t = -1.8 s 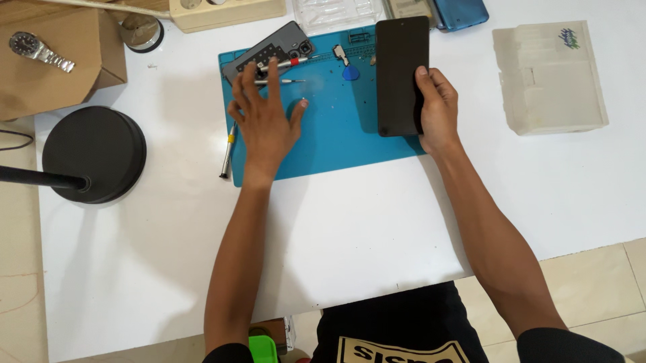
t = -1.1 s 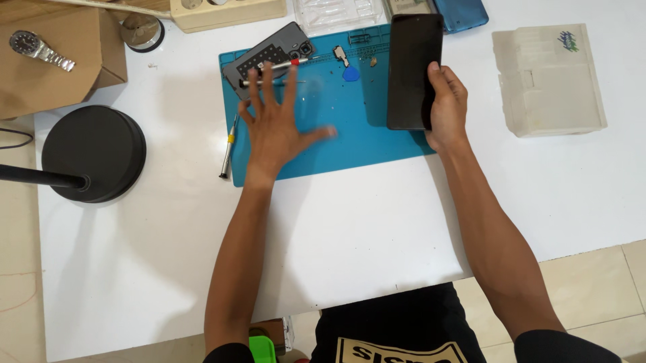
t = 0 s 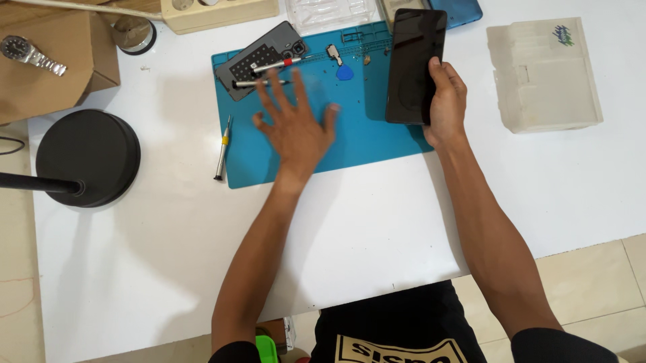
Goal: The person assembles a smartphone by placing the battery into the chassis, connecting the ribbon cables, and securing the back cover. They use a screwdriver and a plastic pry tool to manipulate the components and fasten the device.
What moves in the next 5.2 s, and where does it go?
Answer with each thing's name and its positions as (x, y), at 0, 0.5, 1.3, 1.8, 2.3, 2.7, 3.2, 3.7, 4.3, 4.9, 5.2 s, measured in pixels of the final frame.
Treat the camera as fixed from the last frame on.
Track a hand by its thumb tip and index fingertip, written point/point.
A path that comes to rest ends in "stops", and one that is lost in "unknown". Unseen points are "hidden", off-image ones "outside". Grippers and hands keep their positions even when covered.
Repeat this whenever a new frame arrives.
black smartphone with open back: (416, 67) (412, 69) (427, 70) (398, 81) (384, 86) (375, 86) (376, 81) (350, 85) (354, 111) (361, 105) (364, 103)
left hand: (336, 103)/(293, 68) (357, 84)/(311, 43) (340, 84)/(295, 46) (298, 122)/(270, 94) (300, 124)/(269, 99) (323, 113)/(288, 95) (344, 94)/(309, 75) (338, 101)/(330, 88) (332, 125)/(361, 122) (322, 122)/(339, 123) (319, 116)/(333, 124)
right hand: (433, 59)/(422, 73) (432, 63)/(421, 78) (443, 64)/(432, 81) (415, 74)/(406, 92) (402, 76)/(395, 95) (389, 77)/(386, 98) (391, 73)/(383, 90) (364, 93)/(357, 104) (357, 100)/(357, 81) (373, 87)/(362, 91) (378, 88)/(368, 88)

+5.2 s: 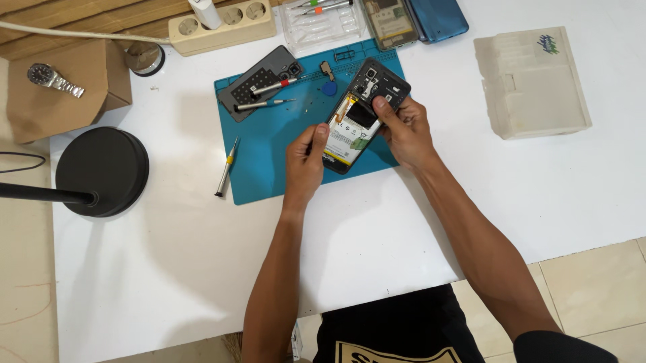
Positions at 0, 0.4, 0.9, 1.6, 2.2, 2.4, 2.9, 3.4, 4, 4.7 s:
black smartphone with open back: (364, 116) (335, 137) (338, 144) (347, 159) (347, 159) (347, 159) (347, 159) (347, 159) (355, 154) (356, 155)
small silver and black phone component: (327, 70) (327, 70) (327, 70) (307, 114) (292, 148) (293, 156) (296, 155) (298, 157) (304, 160) (305, 159)
left hand: (324, 128)/(338, 135) (313, 123)/(310, 123) (323, 134)/(317, 132) (323, 128)/(315, 117) (302, 154)/(299, 136) (306, 157)/(302, 142) (308, 157)/(304, 145) (303, 152)/(300, 142) (334, 199)/(306, 157) (333, 202)/(307, 157)
right hand: (380, 102)/(371, 101) (362, 133)/(372, 116) (373, 132)/(388, 115) (332, 70)/(342, 59) (305, 141)/(305, 133) (308, 149)/(310, 142) (310, 152)/(310, 142) (312, 157)/(311, 148) (316, 161)/(313, 150) (315, 155)/(316, 152)

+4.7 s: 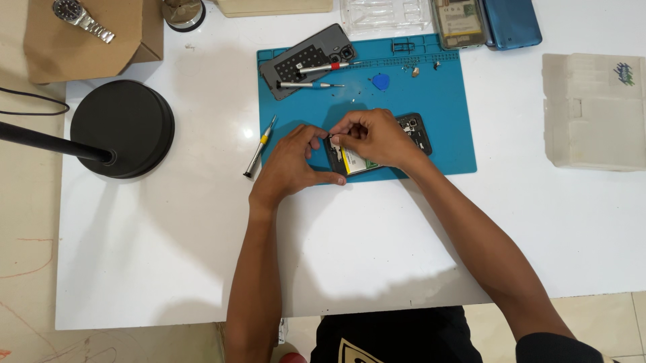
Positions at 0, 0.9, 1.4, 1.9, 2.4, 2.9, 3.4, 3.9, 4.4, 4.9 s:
left hand: (343, 190)/(325, 142) (345, 192)/(325, 146) (346, 191)/(328, 142) (346, 191)/(326, 144) (344, 186)/(321, 147) (329, 146)/(326, 137) (335, 146)/(323, 137) (331, 147)/(325, 133) (333, 142)/(325, 133) (338, 139)/(328, 132)
right hand: (333, 142)/(335, 138) (334, 144)/(334, 138) (338, 143)/(338, 140) (334, 146)/(338, 142) (336, 142)/(334, 139) (335, 146)/(344, 132) (336, 141)/(348, 132) (346, 150)/(344, 135) (345, 148)/(343, 133) (353, 173)/(345, 130)

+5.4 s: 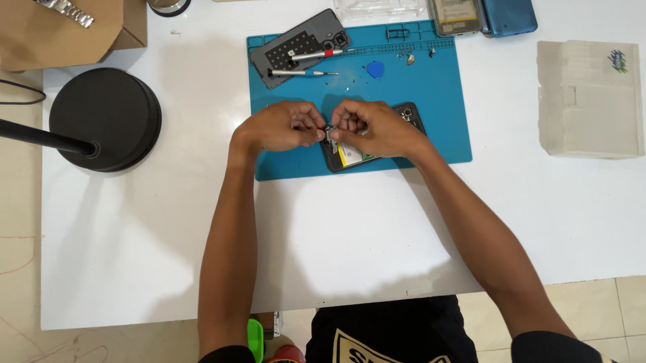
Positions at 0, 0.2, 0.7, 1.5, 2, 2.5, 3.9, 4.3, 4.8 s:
left hand: (320, 137)/(320, 129) (327, 148)/(318, 132) (325, 142)/(325, 143) (308, 110)/(307, 104) (311, 114)/(311, 108) (314, 115)/(314, 109) (329, 143)/(321, 130) (326, 137)/(320, 130) (329, 151)/(319, 134)
right hand: (331, 143)/(336, 130) (332, 137)/(337, 131) (337, 131)/(338, 127) (330, 133)/(332, 125) (328, 135)/(327, 131) (326, 142)/(327, 136) (334, 133)/(325, 128) (331, 184)/(316, 128) (386, 174)/(372, 105)

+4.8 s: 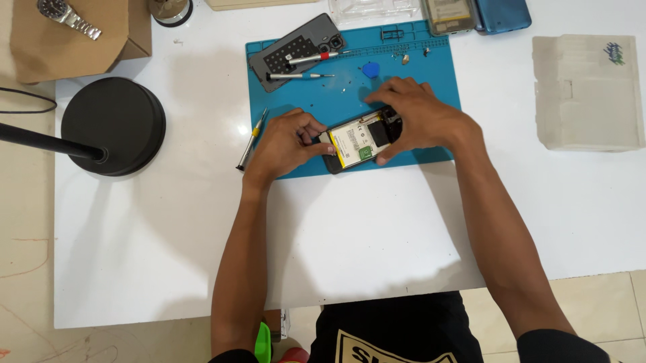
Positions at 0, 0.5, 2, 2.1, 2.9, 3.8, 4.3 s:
black smartphone with open back: (362, 138) (356, 139) (375, 127) (385, 132) (373, 132) (364, 128) (363, 124)
small silver and black phone component: (325, 139) (314, 114) (306, 110) stops
silver screwdriver with yellow band: (252, 139) (252, 139) (252, 139) (259, 96) (326, 124) (324, 128) (321, 128)
left hand: (332, 151)/(322, 135) (306, 111)/(295, 106) (283, 99)/(279, 92) (264, 106)/(258, 96) (333, 119)/(329, 118) (333, 111)/(328, 111) (332, 112)/(327, 107)
right hand: (389, 172)/(373, 104) (388, 166)/(379, 111) (369, 139)/(367, 120) (371, 138)/(370, 116) (354, 133)/(362, 113) (346, 140)/(353, 105) (342, 134)/(355, 96)

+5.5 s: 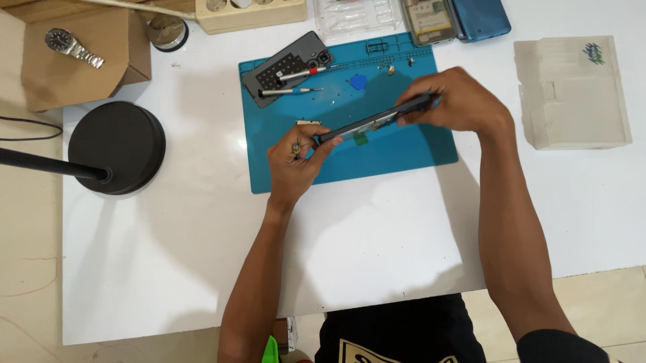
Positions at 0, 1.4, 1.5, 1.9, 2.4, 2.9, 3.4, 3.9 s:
black smartphone with open back: (376, 119) (376, 133) (376, 133) (373, 133) (400, 116) (412, 113) (409, 116) (407, 119)
silver screwdriver with yellow band: (297, 148) (272, 123) (273, 122) (277, 125) (269, 137) stops
blue plastic pry pick: (358, 82) (358, 82) (358, 82) (358, 82) (358, 82) (351, 83) (376, 77) (396, 84)
left hand: (336, 140)/(323, 140) (276, 122)/(273, 114) (278, 124)/(275, 115) (292, 120)/(282, 108) (361, 139)/(358, 125) (356, 90)/(346, 78) (377, 85)/(377, 73) (400, 91)/(400, 75)
right hand: (402, 127)/(398, 110) (395, 139)/(401, 106) (398, 143)/(403, 106) (409, 158)/(394, 106) (419, 113)/(420, 97) (433, 102)/(442, 95) (416, 105)/(422, 93) (402, 118)/(411, 97)

